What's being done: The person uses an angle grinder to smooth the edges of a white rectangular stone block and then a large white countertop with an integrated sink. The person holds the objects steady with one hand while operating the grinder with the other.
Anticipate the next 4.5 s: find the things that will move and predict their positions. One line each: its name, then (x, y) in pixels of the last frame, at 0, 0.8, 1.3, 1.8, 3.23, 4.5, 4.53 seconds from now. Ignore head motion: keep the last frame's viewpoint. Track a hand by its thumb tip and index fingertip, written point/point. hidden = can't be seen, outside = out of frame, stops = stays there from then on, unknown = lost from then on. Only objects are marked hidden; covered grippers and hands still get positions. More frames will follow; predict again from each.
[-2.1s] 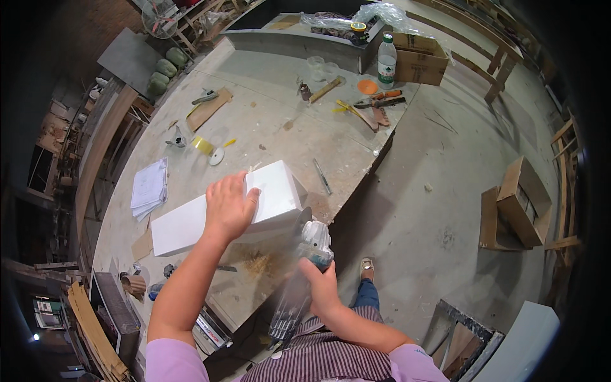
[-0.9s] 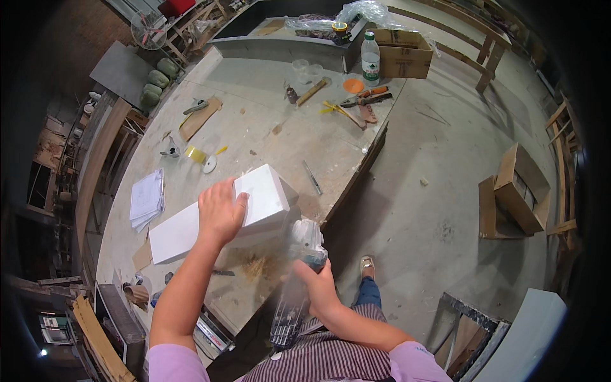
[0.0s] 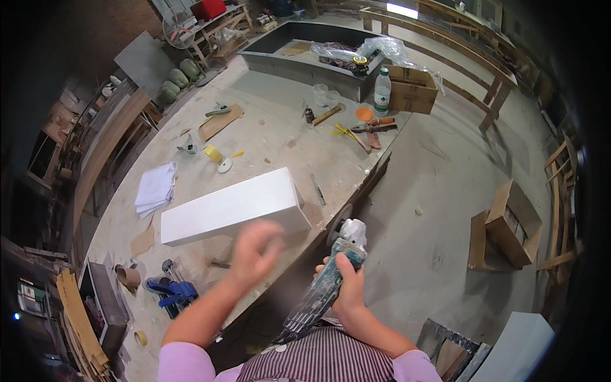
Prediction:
teal and silver angle grinder: (329, 275) (321, 273) (298, 271) (298, 271) (276, 265) (180, 357) (180, 358)
left hand: (280, 250)/(278, 229) (260, 223)/(252, 197) (261, 183)/(257, 175) (261, 183)/(257, 175) (283, 350)/(272, 326) (209, 374)/(201, 371) (209, 373)/(201, 369)
right hand: (339, 255)/(337, 254) (323, 254)/(324, 252) (295, 263)/(306, 258) (297, 261)/(303, 256) (291, 221)/(275, 229) (243, 330)/(238, 320) (238, 332)/(232, 324)

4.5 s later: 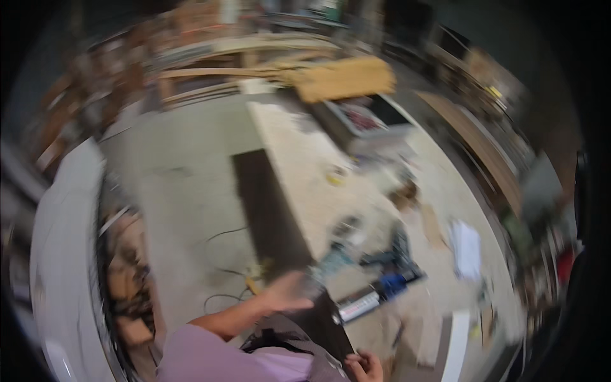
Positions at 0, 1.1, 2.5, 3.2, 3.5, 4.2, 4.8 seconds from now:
teal and silver angle grinder: (327, 265) outside hidden hidden outside hidden outside
left hand: (306, 303)/(304, 278) outside unknown
right hand: (353, 362)/(358, 350) outside unknown

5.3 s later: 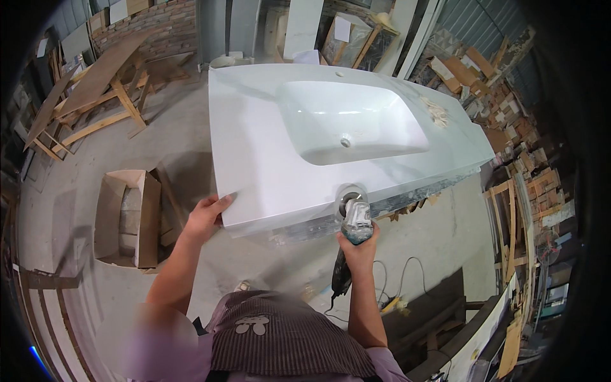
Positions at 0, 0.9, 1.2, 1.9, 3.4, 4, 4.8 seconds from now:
teal and silver angle grinder: (354, 237) (417, 211) (378, 229) (327, 245) (424, 212) (446, 200) (414, 214)
left hand: (227, 195)/(232, 198) (207, 195)/(197, 199) (208, 196)/(207, 199) (215, 195)/(220, 200) (182, 205)/(185, 204) (298, 188)/(292, 171) (332, 181)/(326, 164)
right hand: (339, 234)/(368, 220) (409, 205)/(425, 198) (369, 236)/(384, 210) (318, 261)/(335, 223) (415, 209)/(432, 200) (440, 197)/(452, 191) (410, 221)/(418, 200)

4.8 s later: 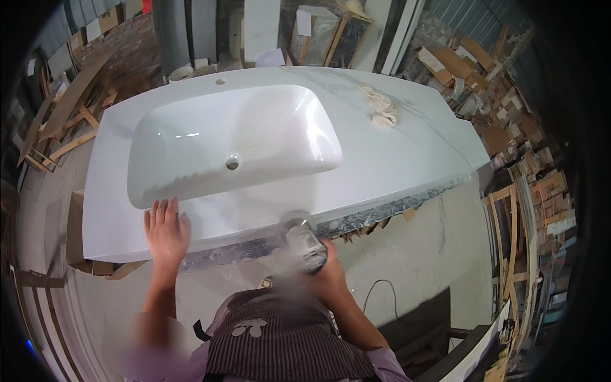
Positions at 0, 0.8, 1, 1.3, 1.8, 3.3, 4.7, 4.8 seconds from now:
teal and silver angle grinder: (310, 260) (379, 240) (351, 242) (393, 232) (433, 211) (414, 220) (449, 203) (451, 201)
left hand: (180, 218)/(172, 199) (247, 211)/(238, 185) (245, 213)/(240, 185) (239, 215)/(238, 186) (263, 206)/(257, 180) (275, 202)/(270, 178) (321, 193)/(317, 168) (333, 192)/(331, 166)
right hand: (299, 270)/(323, 239) (367, 243)/(388, 224) (342, 255)/(365, 228) (381, 233)/(402, 220) (428, 208)/(442, 205) (404, 221)/(421, 210) (443, 198)/(454, 198) (444, 198)/(455, 197)

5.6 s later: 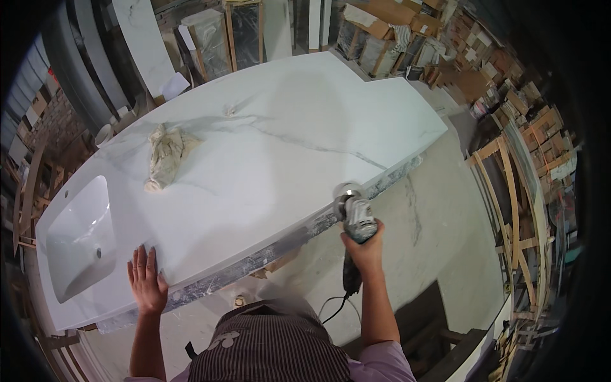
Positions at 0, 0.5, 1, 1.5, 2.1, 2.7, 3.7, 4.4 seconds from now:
teal and silver angle grinder: (359, 233) (361, 239) (250, 288) (338, 242) (420, 183) (365, 228) (404, 196) (444, 161)
left hand: (158, 274)/(149, 249) (158, 274)/(150, 250) (161, 270)/(149, 248) (169, 263)/(154, 243) (235, 234)/(218, 212) (238, 234)/(225, 210) (232, 234)/(217, 213) (215, 241)/(197, 224)
right hand: (344, 235)/(372, 219) (345, 245)/(371, 219) (252, 301)/(257, 264) (323, 252)/(349, 224) (412, 183)/(428, 174) (362, 241)/(369, 206) (393, 200)/(410, 183) (439, 156)/(449, 157)

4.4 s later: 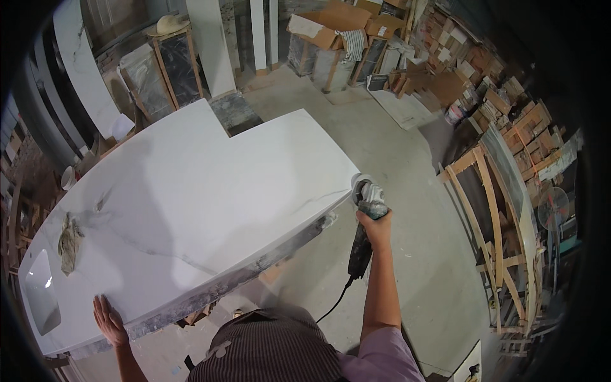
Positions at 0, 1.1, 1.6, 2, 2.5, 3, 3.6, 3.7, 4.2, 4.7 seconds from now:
teal and silver angle grinder: (369, 216) (196, 327) (292, 275) (349, 236) (378, 222) (311, 263) (375, 220) (367, 225) (351, 227) (355, 223)
left hand: (111, 312)/(100, 296) (119, 307)/(107, 292) (136, 298)/(123, 282) (150, 282)/(138, 268) (149, 281)/(136, 267) (149, 280)/(136, 267) (145, 282)/(132, 269) stops
right hand: (359, 212)/(380, 208) (204, 339)/(205, 307) (277, 285)/(303, 257) (336, 238)/(359, 222) (363, 222)/(385, 210) (306, 276)/(320, 243) (363, 217)/(382, 211) (356, 224)/(375, 213) (342, 229)/(362, 215) (343, 225)/(362, 213)

